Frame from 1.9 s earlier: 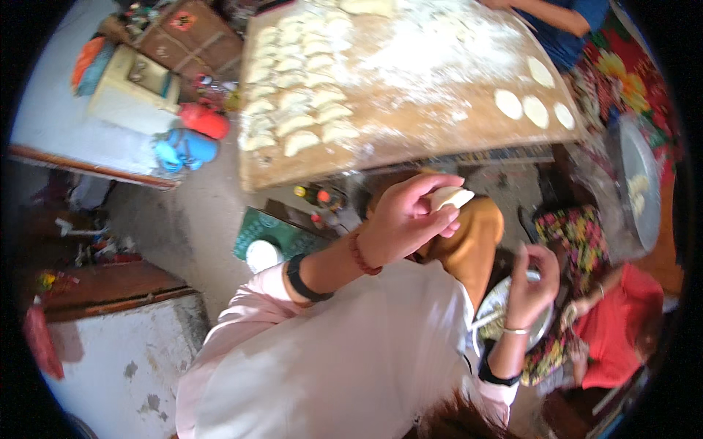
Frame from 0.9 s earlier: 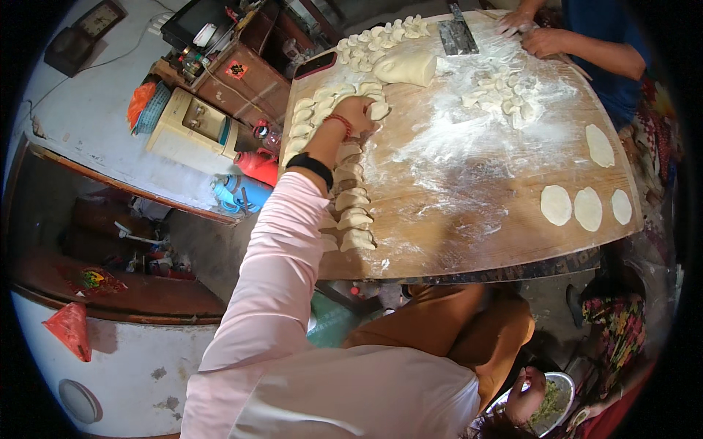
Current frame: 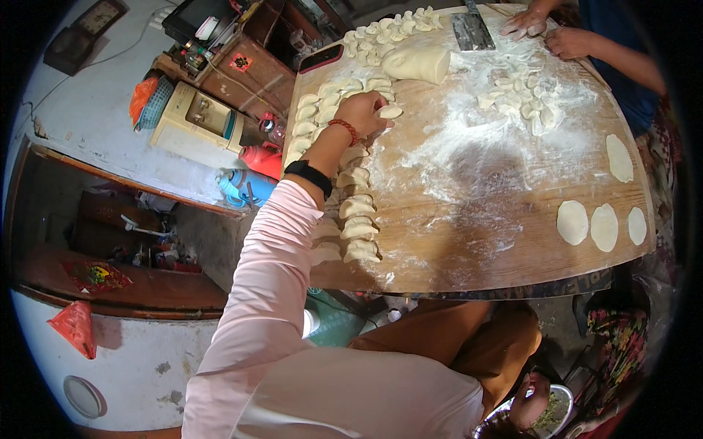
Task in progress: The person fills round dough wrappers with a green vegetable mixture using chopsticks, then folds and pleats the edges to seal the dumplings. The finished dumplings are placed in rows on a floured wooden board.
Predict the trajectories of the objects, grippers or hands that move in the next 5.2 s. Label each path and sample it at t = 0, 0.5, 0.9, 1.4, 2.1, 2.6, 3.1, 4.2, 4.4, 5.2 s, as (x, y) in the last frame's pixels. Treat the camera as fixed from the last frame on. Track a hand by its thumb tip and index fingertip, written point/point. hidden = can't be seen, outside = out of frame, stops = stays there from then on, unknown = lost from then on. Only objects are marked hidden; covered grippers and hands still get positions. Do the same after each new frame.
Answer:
folded dumpling: (390, 111) (384, 108) (383, 107) (438, 142) (390, 113) (382, 111) (382, 111) hidden hidden hidden
round dough wrapper: (572, 222) (572, 222) (572, 222) (572, 222) (572, 222) (572, 222) (572, 222) (572, 222) (567, 232) outside
left hand: (389, 124)/(382, 108) (380, 113)/(380, 102) (378, 105)/(375, 99) (443, 149)/(442, 134) (391, 122)/(387, 107) (374, 104)/(371, 99) (459, 134)/(447, 127) (553, 208)/(533, 185) (560, 222)/(543, 198) (519, 430)/(519, 424)
right hand: (530, 378)/(532, 376) (529, 379)/(532, 378) (528, 380)/(532, 378) (529, 382)/(531, 380) (527, 384)/(531, 382) (527, 385)/(531, 382) (534, 396)/(546, 390) outside outside (517, 437)/(518, 424)

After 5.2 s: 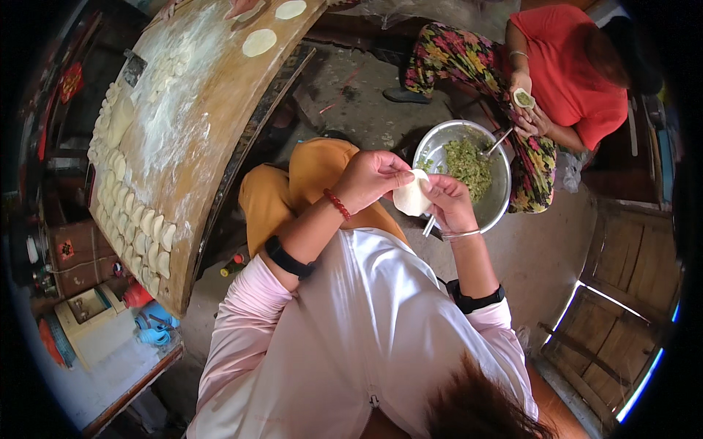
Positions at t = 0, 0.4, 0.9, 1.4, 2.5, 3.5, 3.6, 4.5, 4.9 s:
round dough wrapper: (412, 193) (418, 184) (384, 145) (382, 139) (388, 148) (384, 155) (385, 156) (388, 177) (371, 175)
pair of white chopsticks: (431, 223) (431, 223) (431, 223) (438, 207) (478, 208) (475, 203) (474, 204) (462, 187) (448, 182)
left hand: (412, 173)/(410, 173) (394, 154)/(407, 177) (371, 136)/(379, 131) (368, 130)/(379, 125) (367, 136)/(383, 134) (357, 129)/(385, 140) (357, 131)/(386, 140) (367, 145)/(400, 157) (347, 144)/(383, 151)
right hand: (430, 179)/(417, 176) (430, 181)/(424, 175) (453, 209)/(446, 196) (437, 216)/(435, 210) (478, 200)/(473, 203) (485, 200)/(477, 199) (484, 200)/(477, 200) (487, 180)/(473, 177) (480, 171)/(469, 167)

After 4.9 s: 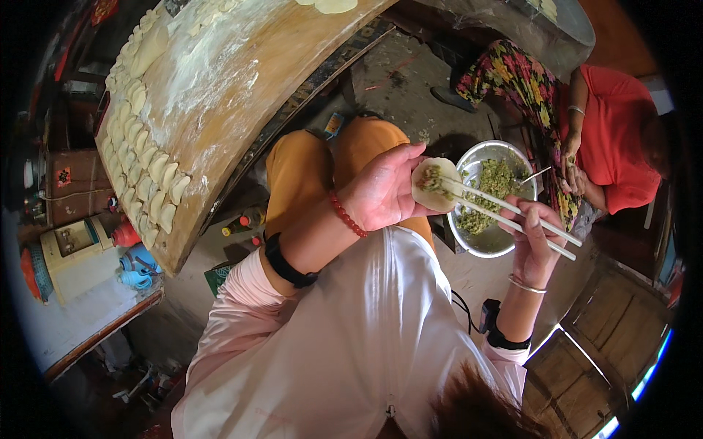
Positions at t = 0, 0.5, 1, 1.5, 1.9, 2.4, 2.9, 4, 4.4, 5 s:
round dough wrapper: (436, 183) (420, 179) (423, 178) (430, 187) (428, 183) (430, 191) (421, 188) (438, 209) (441, 221) (444, 228)
pair of white chopsticks: (509, 215) (502, 204) (500, 204) (496, 205) (502, 203) (497, 206) (524, 202) (471, 234) stops
left hand: (416, 141)/(448, 159) (399, 137)/(430, 152) (397, 132)/(437, 154) (404, 132)/(446, 166) (397, 129)/(442, 162) (404, 134)/(450, 176) (407, 154)/(433, 168) (434, 192)/(451, 196) (441, 213)/(453, 210) (440, 242)/(463, 192)
right hand: (533, 211)/(523, 203) (548, 205)/(537, 196) (546, 206)/(533, 202) (542, 201)/(527, 199) (547, 201)/(534, 197) (548, 197)/(532, 197) (544, 197)/(533, 198) (454, 240)/(468, 225) (436, 243)/(450, 235) (443, 234)/(461, 211)

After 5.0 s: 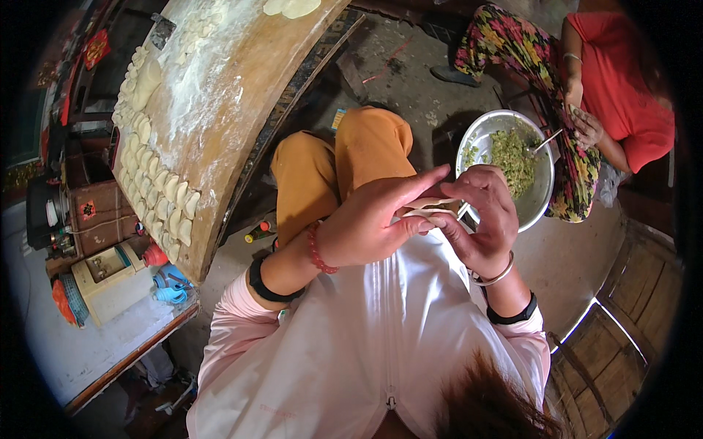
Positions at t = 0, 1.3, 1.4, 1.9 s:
round dough wrapper: (433, 207) (427, 168) (432, 170) (426, 185)
left hand: (433, 223)/(449, 166) (424, 190)/(431, 154) (426, 192)/(434, 157) (430, 206)/(440, 173)
right hand: (433, 214)/(447, 187) (428, 195)/(445, 169) (428, 194)/(447, 166) (439, 196)/(450, 177)

